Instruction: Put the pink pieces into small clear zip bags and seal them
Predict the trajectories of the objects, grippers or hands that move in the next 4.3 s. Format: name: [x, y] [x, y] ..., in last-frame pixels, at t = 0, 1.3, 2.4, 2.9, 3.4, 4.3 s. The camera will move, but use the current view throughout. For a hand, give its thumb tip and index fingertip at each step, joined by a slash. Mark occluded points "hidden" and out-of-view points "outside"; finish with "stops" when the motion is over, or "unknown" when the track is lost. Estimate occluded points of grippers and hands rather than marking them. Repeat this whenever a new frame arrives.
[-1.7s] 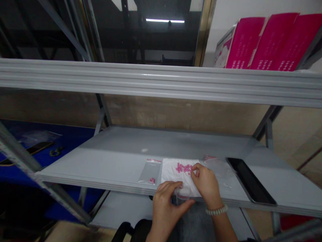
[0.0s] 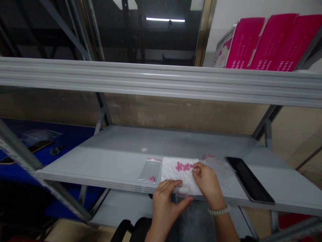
small clear zip bag: [182, 194] [183, 196] [187, 204] [187, 205] [186, 208] [172, 202]
left hand: [190, 197]/[183, 184] [187, 193]/[184, 184] [175, 189]/[178, 196] [179, 192]/[182, 202] [179, 192]/[182, 201] [169, 189]/[170, 191]
right hand: [196, 171]/[192, 169] [186, 188]/[185, 189] [195, 190]/[196, 190] [184, 195]/[184, 196] [182, 192]/[182, 198] [179, 190]/[178, 195]

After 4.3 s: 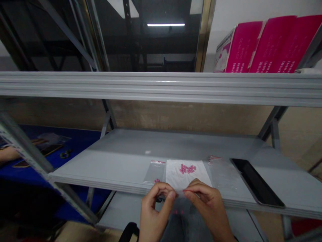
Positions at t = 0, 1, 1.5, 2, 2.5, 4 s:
small clear zip bag: [177, 204] [155, 172] stops
small clear zip bag: [222, 173] [222, 173] [222, 173] [228, 175] [196, 187] [195, 207]
left hand: [173, 191]/[175, 193] [154, 158]/[154, 160] [209, 169]/[213, 163] [220, 170]/[225, 172] [181, 181]/[181, 186] [182, 201]/[183, 215]
right hand: [184, 192]/[182, 197] [181, 166]/[178, 163] [242, 178]/[231, 167] [243, 180]/[233, 168] [218, 190]/[208, 198] [196, 204]/[202, 217]

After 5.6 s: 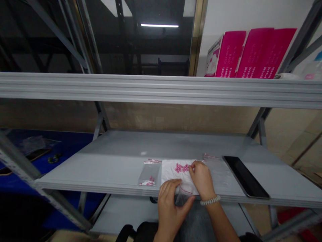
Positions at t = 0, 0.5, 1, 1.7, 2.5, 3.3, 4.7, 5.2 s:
small clear zip bag: [185, 197] [184, 194] [183, 192] [183, 193] [183, 193] [183, 193] [187, 204] [185, 208]
left hand: [191, 194]/[183, 184] [189, 191]/[183, 182] [189, 191]/[182, 183] [189, 191]/[182, 183] [189, 191]/[182, 183] [189, 191]/[182, 184] [180, 191]/[181, 192] [177, 194]/[181, 198]
right hand: [192, 166]/[189, 170] [193, 169]/[189, 168] [195, 170]/[190, 169] [190, 175]/[188, 178] [188, 177]/[187, 179] [190, 169]/[186, 171] [194, 192]/[195, 193] [182, 197]/[181, 199]

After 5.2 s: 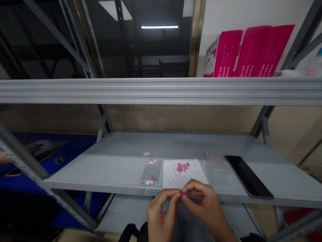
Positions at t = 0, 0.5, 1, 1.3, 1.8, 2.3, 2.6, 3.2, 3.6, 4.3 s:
small clear zip bag: [185, 206] [175, 205] [149, 189] [149, 172] stops
small clear zip bag: [218, 169] [218, 169] [218, 169] [218, 169] [218, 169] [218, 169] [222, 172] [225, 173] [199, 186] [186, 192]
left hand: [178, 193]/[182, 197] [166, 193]/[172, 196] [136, 174]/[141, 176] [140, 157]/[143, 158] [164, 159]/[167, 155] [218, 170]/[219, 167] [214, 163]/[218, 164] [218, 165]/[222, 167] [181, 175]/[185, 174] [179, 183]/[181, 180]
right hand: [183, 196]/[182, 198] [178, 194]/[176, 196] [153, 175]/[152, 176] [156, 161]/[153, 160] [221, 164]/[217, 162] [227, 173]/[216, 166] [232, 172]/[222, 166] [238, 174]/[233, 168] [213, 185]/[209, 194] [197, 194]/[197, 204]

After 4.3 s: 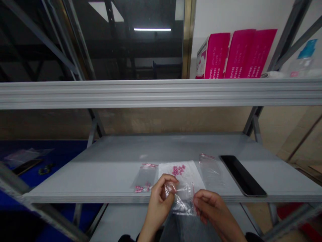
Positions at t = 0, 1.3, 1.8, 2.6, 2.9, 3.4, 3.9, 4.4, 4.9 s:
small clear zip bag: [181, 198] [185, 210] [183, 213] [178, 195] stops
left hand: [174, 188]/[176, 185] [178, 198]/[179, 212] [191, 225]/[190, 193] [186, 197]/[176, 186] stops
right hand: [193, 199]/[194, 209] [186, 201]/[192, 213] [193, 209]/[198, 216] [182, 174]/[180, 176] [182, 176]/[181, 179] [184, 173]/[178, 174] [185, 173]/[182, 175] [185, 171]/[183, 173] [185, 175]/[182, 177]

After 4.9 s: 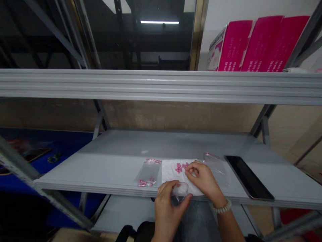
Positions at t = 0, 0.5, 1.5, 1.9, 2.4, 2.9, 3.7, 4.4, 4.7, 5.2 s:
small clear zip bag: [180, 192] [181, 192] [179, 191] [184, 208] [180, 200] [188, 203] [189, 204] [169, 196] [151, 183] [150, 172]
left hand: [188, 192]/[181, 184] [188, 191]/[181, 184] [183, 193]/[181, 183] [197, 223]/[184, 191] [189, 198]/[178, 185] [180, 189]/[180, 194] [181, 191]/[184, 196] [160, 184]/[162, 186] [143, 170]/[145, 172] [141, 158]/[142, 157]
right hand: [188, 172]/[185, 174] [186, 171]/[183, 172] [187, 169]/[187, 177] [193, 179]/[192, 183] [188, 202]/[185, 205] [193, 191]/[193, 189] [183, 192]/[186, 196] [170, 184]/[171, 188] [156, 170]/[155, 174] [172, 160]/[169, 156]

